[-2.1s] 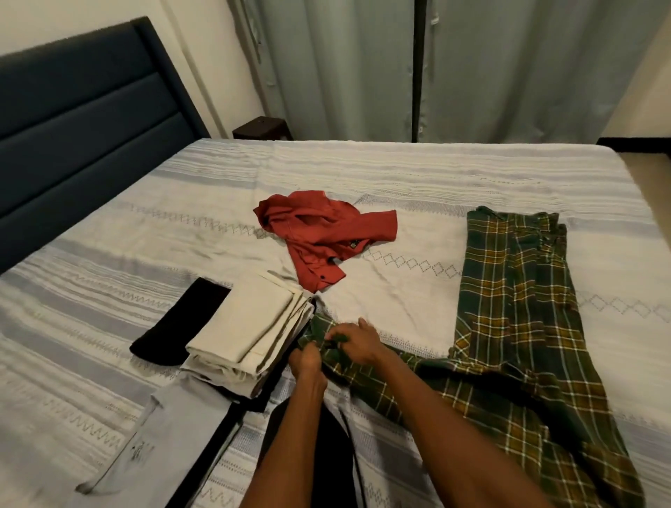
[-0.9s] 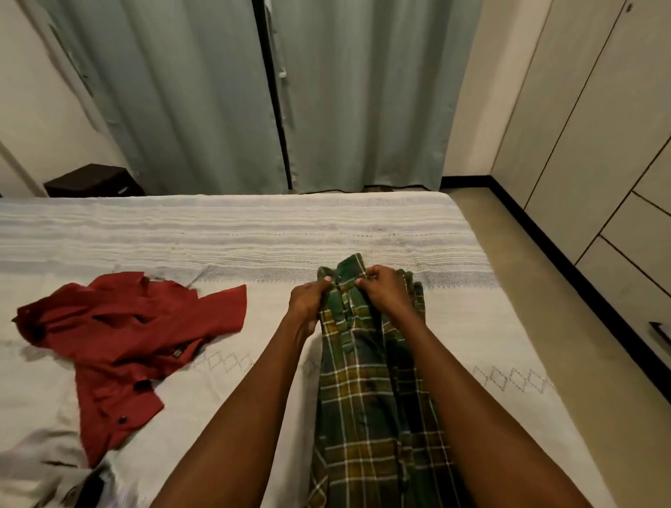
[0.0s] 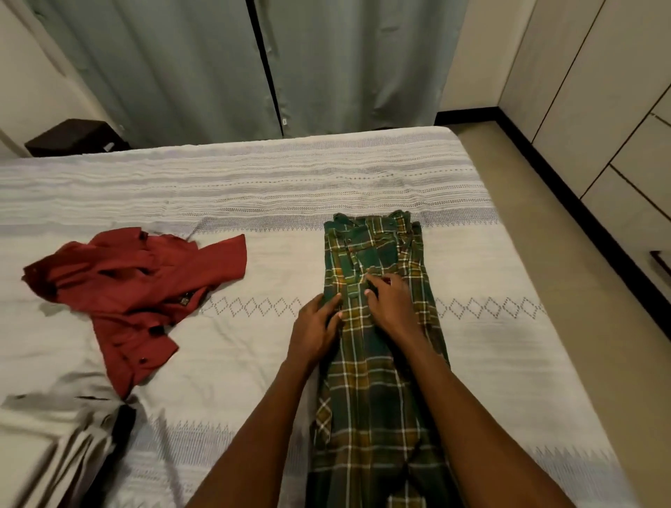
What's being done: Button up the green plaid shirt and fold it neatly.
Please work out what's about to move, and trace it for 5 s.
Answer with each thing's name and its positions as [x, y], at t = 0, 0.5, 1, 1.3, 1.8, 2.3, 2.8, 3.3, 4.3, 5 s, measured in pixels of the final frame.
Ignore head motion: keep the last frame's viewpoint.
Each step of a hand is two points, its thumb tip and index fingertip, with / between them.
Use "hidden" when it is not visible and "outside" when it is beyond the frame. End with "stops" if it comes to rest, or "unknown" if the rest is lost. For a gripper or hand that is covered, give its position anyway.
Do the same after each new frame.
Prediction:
green plaid shirt: [372, 361] [384, 413] [386, 415] [386, 417] [391, 423] [396, 430] [397, 437] [393, 429] [395, 437] [399, 487]
left hand: [340, 312]/[338, 295] [336, 468]/[326, 479] outside outside outside outside outside outside outside outside
right hand: [369, 290]/[369, 275] [396, 407]/[410, 424] [420, 417]/[431, 425] [434, 433]/[447, 406] [441, 483]/[429, 452] outside outside outside outside outside

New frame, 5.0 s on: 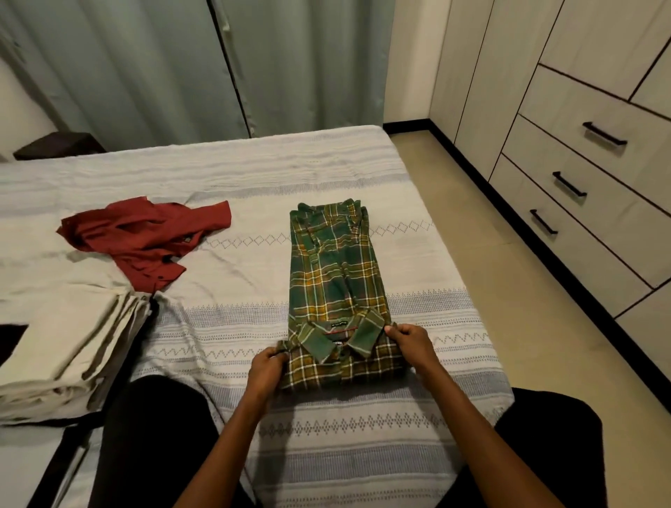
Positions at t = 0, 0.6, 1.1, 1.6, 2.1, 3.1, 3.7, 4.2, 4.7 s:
green plaid shirt: [337, 304] [335, 282] [332, 253] [334, 258] [335, 257] [345, 328] [347, 335] [337, 259] [345, 304]
left hand: [286, 356]/[293, 353] [278, 260]/[288, 262] [286, 190]/[291, 195] [293, 212]/[290, 233] [304, 278]/[305, 286] [333, 337]/[324, 314] [306, 329]/[303, 337] [286, 239]/[291, 252] [300, 324]/[304, 338]
right hand: [385, 329]/[388, 342] [375, 249]/[367, 253] [359, 188]/[355, 192] [362, 205]/[375, 213] [375, 274]/[377, 275] [343, 333]/[353, 308] [379, 322]/[388, 329] [377, 231]/[377, 241] [391, 311]/[398, 321]

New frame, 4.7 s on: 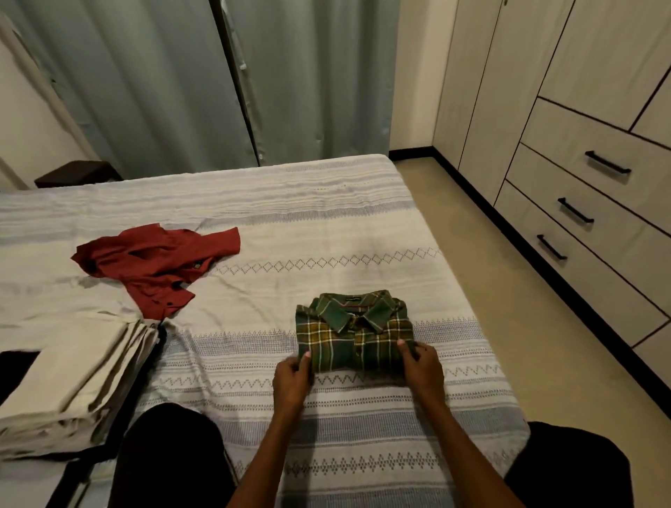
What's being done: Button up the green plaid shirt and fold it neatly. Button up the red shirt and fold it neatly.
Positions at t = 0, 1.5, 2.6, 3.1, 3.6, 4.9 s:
green plaid shirt: [353, 333] [335, 337] outside outside stops
red shirt: [155, 262] [155, 262] [155, 262] [155, 262] [159, 253] [217, 283]
left hand: [308, 354]/[312, 369] [293, 334]/[292, 334] outside outside [146, 276]/[145, 264] [284, 336]/[289, 337]
right hand: [400, 341]/[407, 351] [366, 331]/[365, 333] outside outside [201, 262]/[198, 260] [275, 307]/[270, 307]

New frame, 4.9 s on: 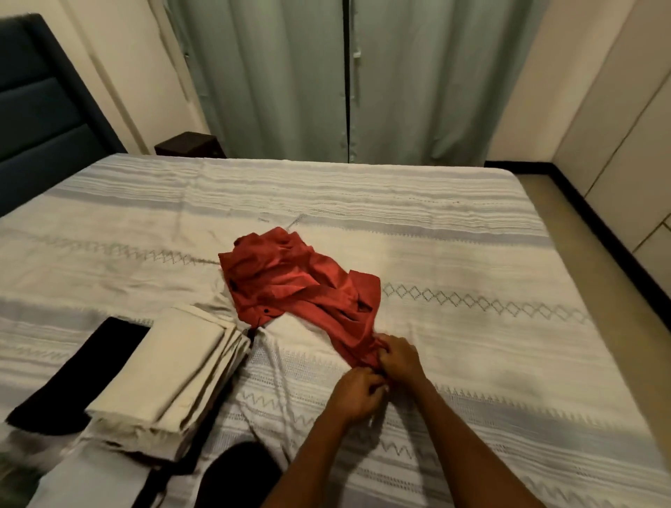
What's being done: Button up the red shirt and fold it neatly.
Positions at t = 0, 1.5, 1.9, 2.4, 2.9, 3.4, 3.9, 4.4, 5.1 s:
red shirt: [304, 288] [424, 363] [416, 364] [428, 352] [418, 355] [430, 356] [438, 367] [435, 367] [437, 352]
left hand: [384, 386]/[388, 387] [444, 369]/[435, 388] [444, 350]/[436, 341] [407, 356]/[388, 336] [433, 267]/[430, 265] [450, 276]/[443, 274] [443, 280]/[437, 275] [446, 277]/[440, 273] [451, 288]/[454, 282]
right hand: [378, 347]/[367, 340] [517, 371]/[514, 370] [461, 364]/[455, 350] [492, 321]/[489, 323] [460, 282]/[459, 279] [483, 273]/[485, 259] [486, 275]/[486, 256] [487, 275]/[487, 258] [493, 297]/[487, 293]

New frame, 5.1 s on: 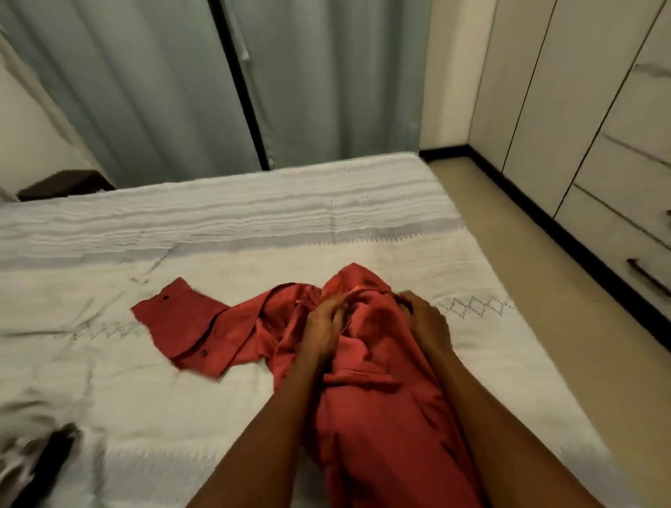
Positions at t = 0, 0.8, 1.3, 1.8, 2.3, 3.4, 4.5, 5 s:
red shirt: [367, 377] [320, 271] hidden hidden hidden hidden outside outside

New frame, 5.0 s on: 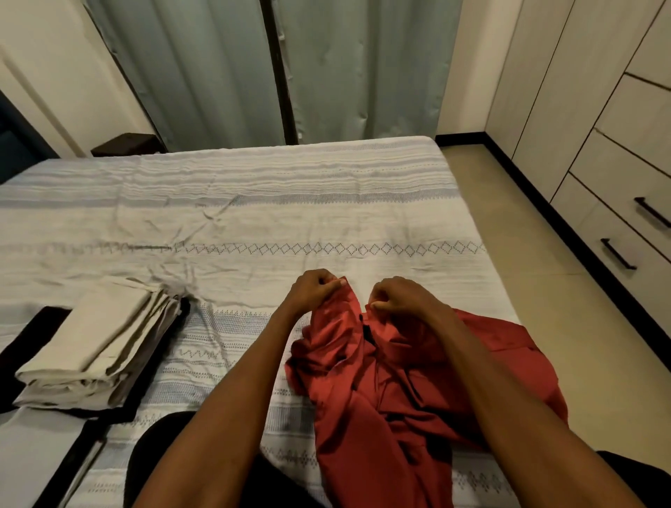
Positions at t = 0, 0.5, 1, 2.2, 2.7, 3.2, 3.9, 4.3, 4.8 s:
red shirt: [393, 393] [395, 369] [395, 366] [397, 373] [394, 368] [401, 374] [395, 369] [399, 365] [407, 293]
left hand: [346, 282]/[334, 290] [359, 260]/[357, 267] [363, 250]/[360, 263] [362, 264]/[363, 268] [360, 244]/[354, 258] [348, 259]/[352, 281] [342, 295]/[345, 299] [347, 304]/[350, 308] [319, 172]/[311, 186]
right hand: [375, 307]/[373, 307] [370, 261]/[365, 260] [370, 259]/[370, 254] [370, 259]/[372, 263] [366, 254]/[380, 244] [385, 277]/[387, 297] [379, 296]/[372, 297] [386, 271]/[367, 258] [457, 133]/[452, 135]

